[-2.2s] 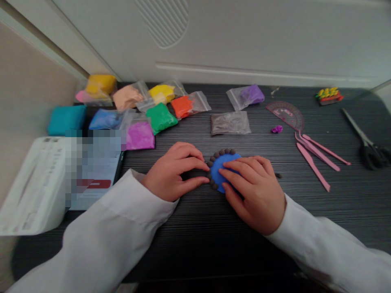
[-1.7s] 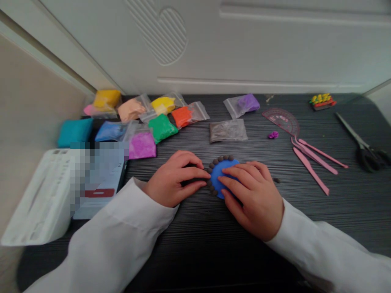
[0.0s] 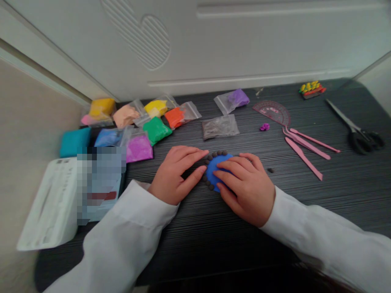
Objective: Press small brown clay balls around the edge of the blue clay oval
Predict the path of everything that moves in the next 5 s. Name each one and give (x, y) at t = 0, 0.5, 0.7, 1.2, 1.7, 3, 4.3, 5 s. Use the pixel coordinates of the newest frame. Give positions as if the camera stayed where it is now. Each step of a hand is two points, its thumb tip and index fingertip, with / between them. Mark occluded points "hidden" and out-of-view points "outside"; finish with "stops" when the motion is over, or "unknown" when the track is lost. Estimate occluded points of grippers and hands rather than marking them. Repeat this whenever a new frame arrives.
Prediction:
left hand: (203, 171)/(209, 154) (206, 174)/(212, 158) (208, 175)/(211, 151) (213, 193)/(213, 154) (214, 192)/(212, 153) (199, 167)/(201, 148) (197, 134)/(200, 132) (198, 134)/(201, 132)
right hand: (221, 186)/(213, 176) (221, 187)/(213, 175) (225, 178)/(217, 160) (226, 170)/(220, 151) (224, 172)/(218, 151) (278, 169)/(273, 153) (271, 119)/(262, 139) (261, 125)/(255, 120)

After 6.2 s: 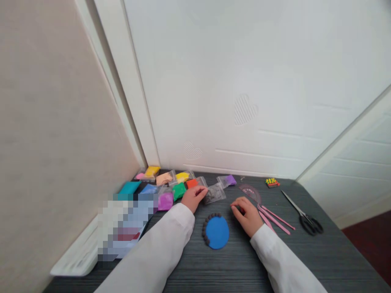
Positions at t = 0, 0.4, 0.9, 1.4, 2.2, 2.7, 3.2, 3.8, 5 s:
clear bag of brown clay: (214, 194) (215, 177) (217, 177) (216, 169) (216, 171) (213, 174) (213, 172) (215, 179) (220, 180)
left hand: (208, 191)/(210, 191) (206, 171)/(207, 173) (207, 168)/(208, 167) (222, 180)/(221, 177) (223, 182)/(222, 181) (218, 184)/(219, 186) (222, 181)/(220, 185) (219, 187)/(217, 194) (215, 174)/(217, 180)
right hand: (234, 207)/(231, 207) (232, 175)/(224, 176) (231, 176)/(229, 180) (224, 183)/(225, 184) (221, 189)/(224, 189) (225, 185)/(226, 187) (226, 184)/(221, 182) (228, 179)/(227, 177) (232, 182)/(225, 177)

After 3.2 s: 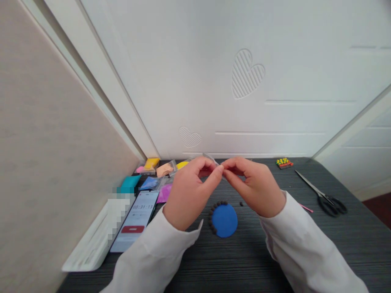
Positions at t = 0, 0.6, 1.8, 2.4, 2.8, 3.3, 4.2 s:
clear bag of brown clay: (211, 160) (215, 167) (219, 168) (218, 171) (219, 172) stops
left hand: (221, 170)/(219, 174) (219, 176)/(216, 185) (211, 162)/(215, 169) (210, 163)/(216, 171) (212, 164)/(218, 172) (214, 164)/(221, 174) (219, 164)/(230, 179)
right hand: (227, 172)/(221, 171) (230, 166)/(228, 164) (234, 170)/(223, 165) (232, 176)/(219, 165) (234, 175)/(216, 167) (228, 176)/(215, 164) (226, 178)/(216, 169)

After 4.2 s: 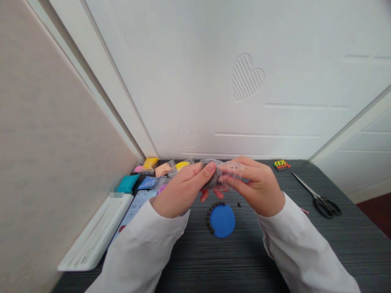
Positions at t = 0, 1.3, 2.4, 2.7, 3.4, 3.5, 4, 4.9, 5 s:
clear bag of brown clay: (220, 175) (210, 172) (199, 163) (203, 165) (217, 179) (217, 180) (221, 185) (231, 187) (230, 185)
small pinch of brown clay: hidden (235, 166) (244, 158) (251, 163) (245, 203) (244, 203) hidden hidden hidden
left hand: (219, 166)/(229, 180) (198, 162)/(204, 181) (192, 155)/(196, 169) (198, 158)/(202, 169) (214, 173)/(215, 179) (214, 173)/(215, 179) (219, 178)/(220, 179) (227, 182)/(226, 183) (226, 181)/(225, 181)
right hand: (226, 179)/(216, 171) (238, 173)/(231, 167) (249, 160)/(245, 157) (258, 165)/(250, 164) (244, 206)/(241, 204) (243, 206)/(238, 201) (246, 195)/(243, 194) (242, 185)/(240, 185) (241, 187)/(238, 184)

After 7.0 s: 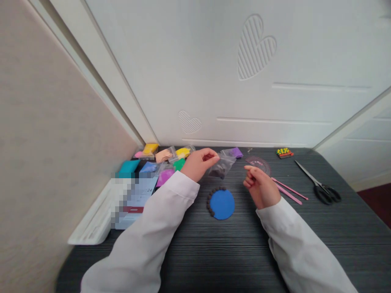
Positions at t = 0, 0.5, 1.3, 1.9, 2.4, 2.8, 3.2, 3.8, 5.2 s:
clear bag of brown clay: (222, 165) (216, 163) (217, 164) (217, 164) (220, 162) (216, 160) (205, 161) (220, 175) (227, 178)
left hand: (220, 159)/(218, 161) (212, 160)/(209, 161) (197, 160)/(192, 152) (196, 174)/(197, 168) (218, 175)/(220, 165) (209, 166)/(210, 162) (193, 162)/(193, 160) (208, 175)/(206, 168) (221, 189)/(221, 189)
right hand: (250, 170)/(246, 169) (250, 169)/(249, 171) (262, 185)/(257, 178) (246, 181)/(243, 174) (243, 195)/(236, 191) (241, 195)/(242, 194) (243, 195)/(241, 190) (233, 181)/(230, 181) (227, 192)/(227, 194)

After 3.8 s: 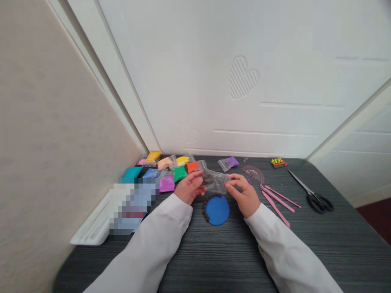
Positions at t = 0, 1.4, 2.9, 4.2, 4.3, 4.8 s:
clear bag of brown clay: (215, 181) (221, 183) (219, 188) (219, 193) stops
left hand: (204, 181)/(204, 174) (216, 194)/(216, 194) (214, 186)/(214, 186) (214, 191)/(216, 190) (215, 192)/(217, 191) (218, 196)/(218, 195)
right hand: (227, 187)/(225, 187) (221, 197)/(222, 199) (230, 193)/(222, 197) (225, 198)/(219, 188) stops

